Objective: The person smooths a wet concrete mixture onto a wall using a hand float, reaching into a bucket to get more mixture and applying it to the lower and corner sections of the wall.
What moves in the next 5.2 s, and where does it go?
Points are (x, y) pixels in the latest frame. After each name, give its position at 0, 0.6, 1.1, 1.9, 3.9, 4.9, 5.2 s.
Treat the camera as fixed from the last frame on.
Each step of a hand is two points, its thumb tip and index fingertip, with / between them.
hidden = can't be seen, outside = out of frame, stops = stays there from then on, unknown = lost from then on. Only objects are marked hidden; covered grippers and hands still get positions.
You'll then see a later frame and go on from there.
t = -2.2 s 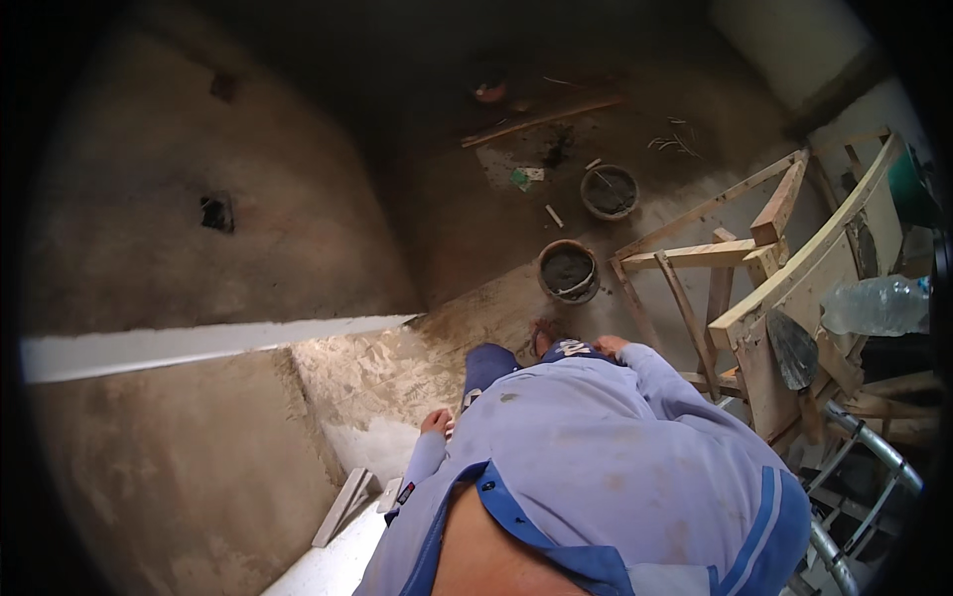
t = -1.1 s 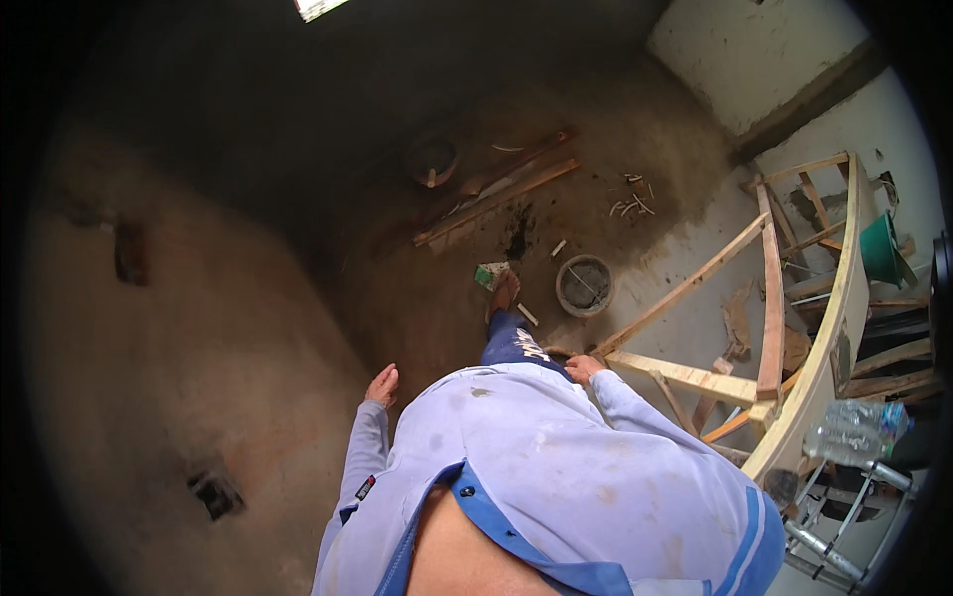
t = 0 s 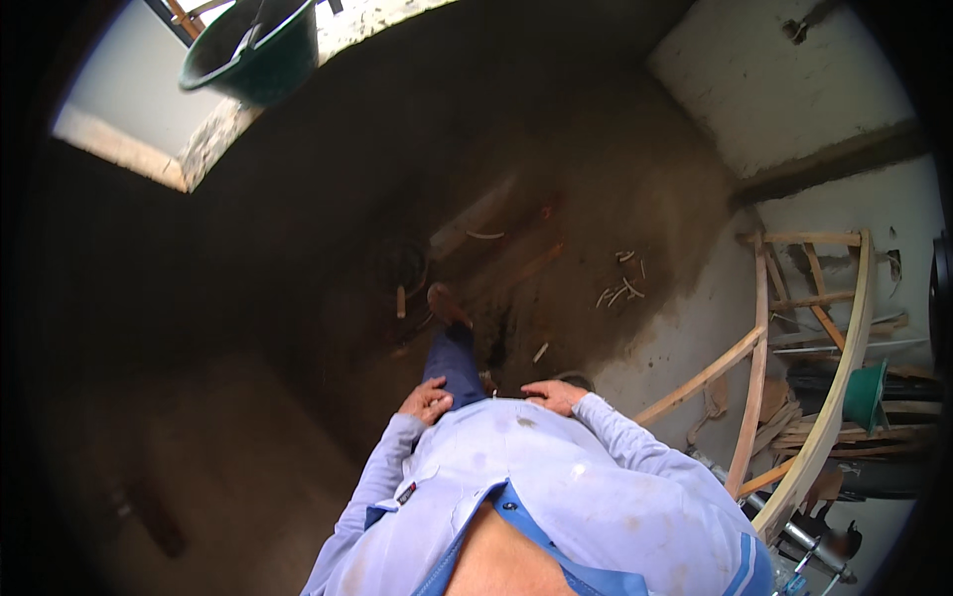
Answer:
gray hand float: hidden (249, 51) (249, 51) (249, 51) (158, 125) (416, 472) (387, 457)
left hand: (450, 404)/(452, 398) (393, 328)/(396, 330) (466, 287)/(466, 285) (468, 244)/(471, 256) (106, 129)/(110, 115) (419, 483)/(416, 473) (389, 466)/(387, 459)
right hand: (527, 405)/(524, 390) (528, 280)/(533, 265) (537, 209)/(526, 213) (567, 209)/(563, 217) (532, 226)/(524, 225) (520, 211)/(529, 214) (473, 277)/(472, 286)

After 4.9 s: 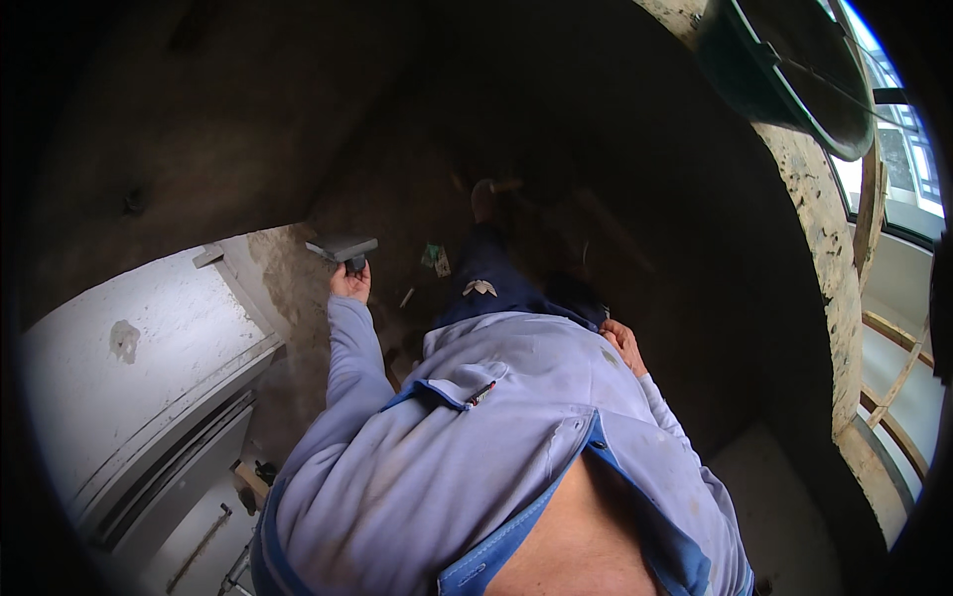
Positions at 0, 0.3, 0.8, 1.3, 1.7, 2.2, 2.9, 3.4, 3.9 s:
gray hand float: (347, 252) (357, 221) (374, 178) (359, 216) (321, 266) (340, 169) (410, 122) (425, 113) (426, 28)
left hand: (337, 261)/(345, 255) (345, 225)/(352, 220) (362, 185)/(371, 177) (351, 224)/(354, 218) (314, 275)/(319, 270) (326, 171)/(322, 163) (382, 108)/(391, 105) (400, 106)/(410, 104) (417, 21)/(397, 12)
right hand: (603, 333)/(601, 340) (538, 289)/(531, 282) (485, 321)/(483, 306) (529, 312)/(529, 301) (530, 299)/(529, 289) (531, 278)/(533, 272) (482, 266)/(484, 272) (570, 238)/(565, 241) (616, 245)/(618, 243)

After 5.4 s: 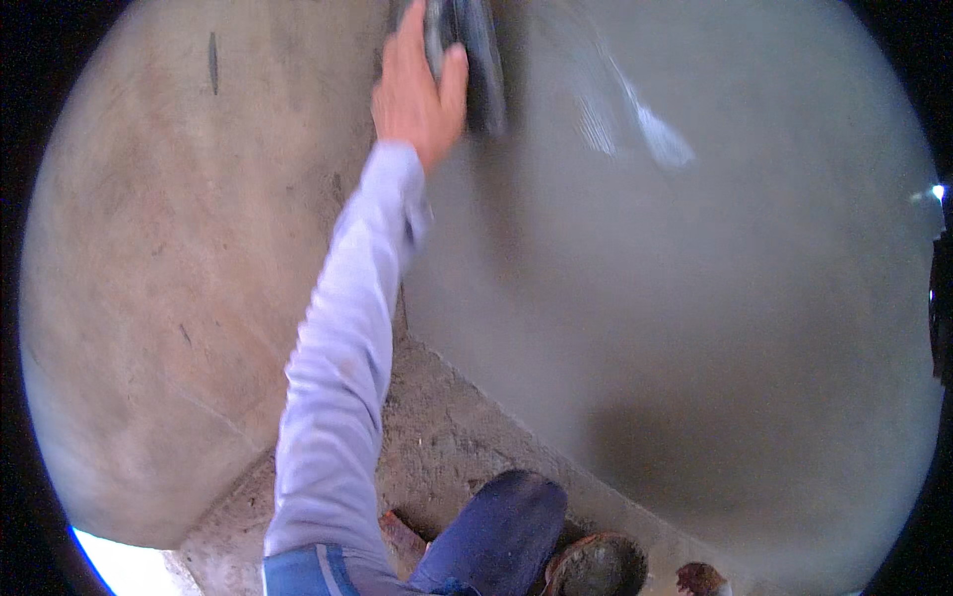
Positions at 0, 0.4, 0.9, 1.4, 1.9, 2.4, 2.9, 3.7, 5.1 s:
gray hand float: (469, 57) (580, 357) (398, 352) (437, 374) (452, 331) (513, 353) (408, 261) (451, 373) (418, 368)
left hand: (461, 52)/(421, 6) (558, 379)/(557, 325) (384, 350)/(394, 352) (434, 372)/(421, 364) (448, 337)/(432, 326) (506, 379)/(487, 351) (402, 274)/(387, 255) (449, 378)/(441, 367) (415, 372)/(411, 369)

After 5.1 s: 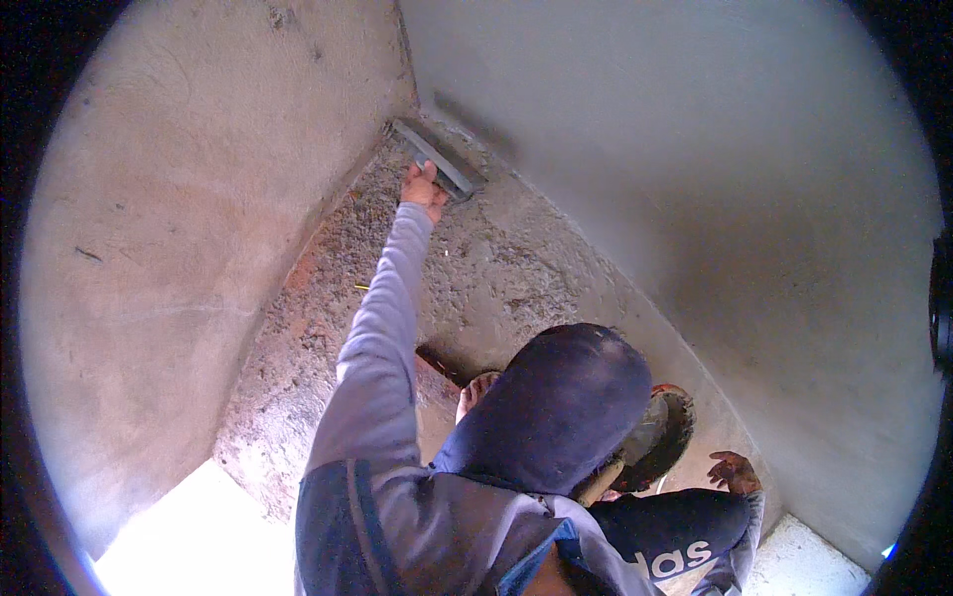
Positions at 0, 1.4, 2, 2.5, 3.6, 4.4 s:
gray hand float: (435, 159) (510, 191) (688, 54) (518, 223) (613, 229) (638, 275)
left hand: (432, 165)/(425, 161) (508, 197)/(497, 192) outside/(645, 10) (521, 227)/(513, 220) (592, 244)/(595, 229) (635, 286)/(629, 278)

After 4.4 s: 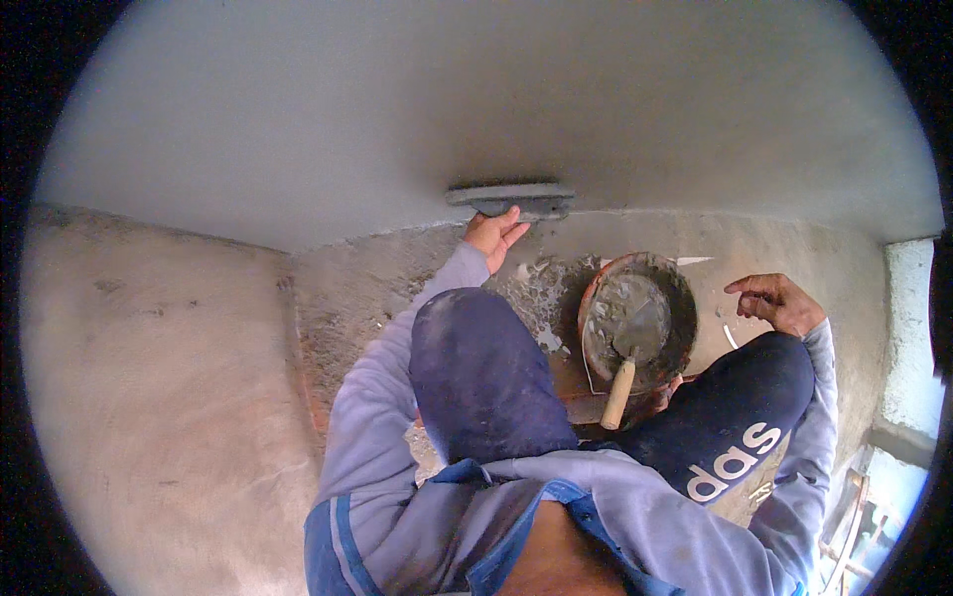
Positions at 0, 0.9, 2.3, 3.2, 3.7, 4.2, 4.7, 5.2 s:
gray hand float: (511, 200) (423, 197) (881, 211) (893, 229) (843, 219) (789, 189) (763, 204) (712, 142)
left hand: (514, 211)/(508, 208) (421, 208)/(413, 204) (884, 306)/(872, 257) (590, 390)/(580, 350) (544, 376)/(533, 342) (547, 361)/(525, 344) (578, 404)/(561, 378) (556, 471)/(551, 417)
right hand: (750, 310)/(733, 293) (737, 293)/(718, 278) (855, 268)/(891, 255) (882, 231)/(887, 231) (830, 236)/(843, 229) (790, 234)/(808, 219) (780, 235)/(810, 207) (749, 218)/(773, 187)

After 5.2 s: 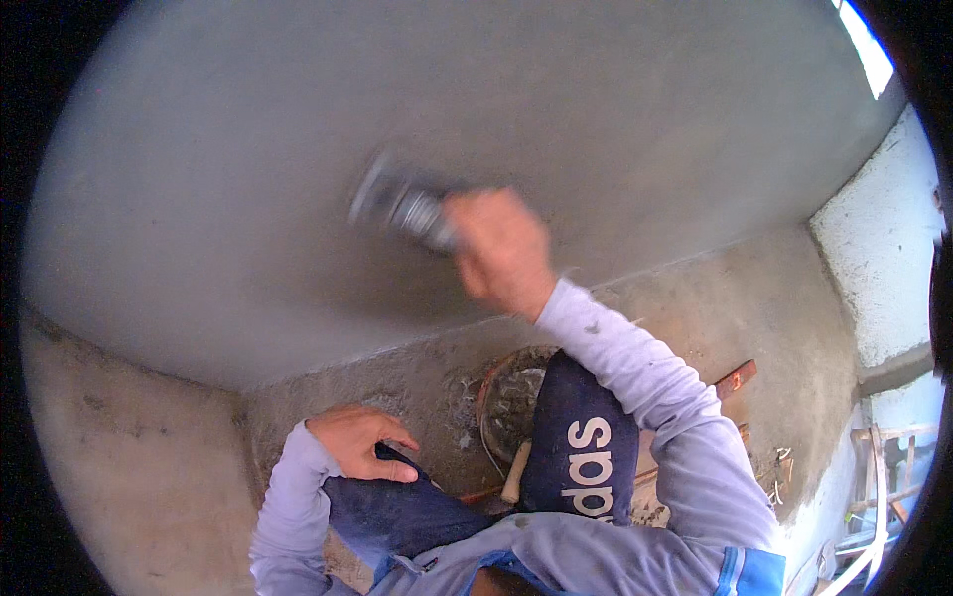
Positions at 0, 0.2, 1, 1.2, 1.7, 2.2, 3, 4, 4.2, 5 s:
gray hand float: (414, 209) (467, 199) (274, 5) (254, 279) (182, 57) (127, 160) (473, 342) (755, 268) (679, 290) (606, 284)
left hand: (411, 482)/(411, 448) (403, 483)/(402, 447) (388, 509)/(396, 471) (379, 512)/(387, 476) (378, 519)/(390, 478) (369, 521)/(378, 485) (385, 488)/(396, 455) (465, 412)/(479, 438) (454, 427)/(482, 449) (237, 426)/(265, 424)
right hand: (482, 243)/(469, 211) (512, 233)/(508, 205) (321, 64)/(301, 9) (314, 277)/(273, 259) (233, 85)/(200, 49) (146, 166)/(103, 154) (478, 344)/(478, 347) (773, 299)/(767, 277) (684, 294)/(687, 285) (609, 285)/(612, 284)

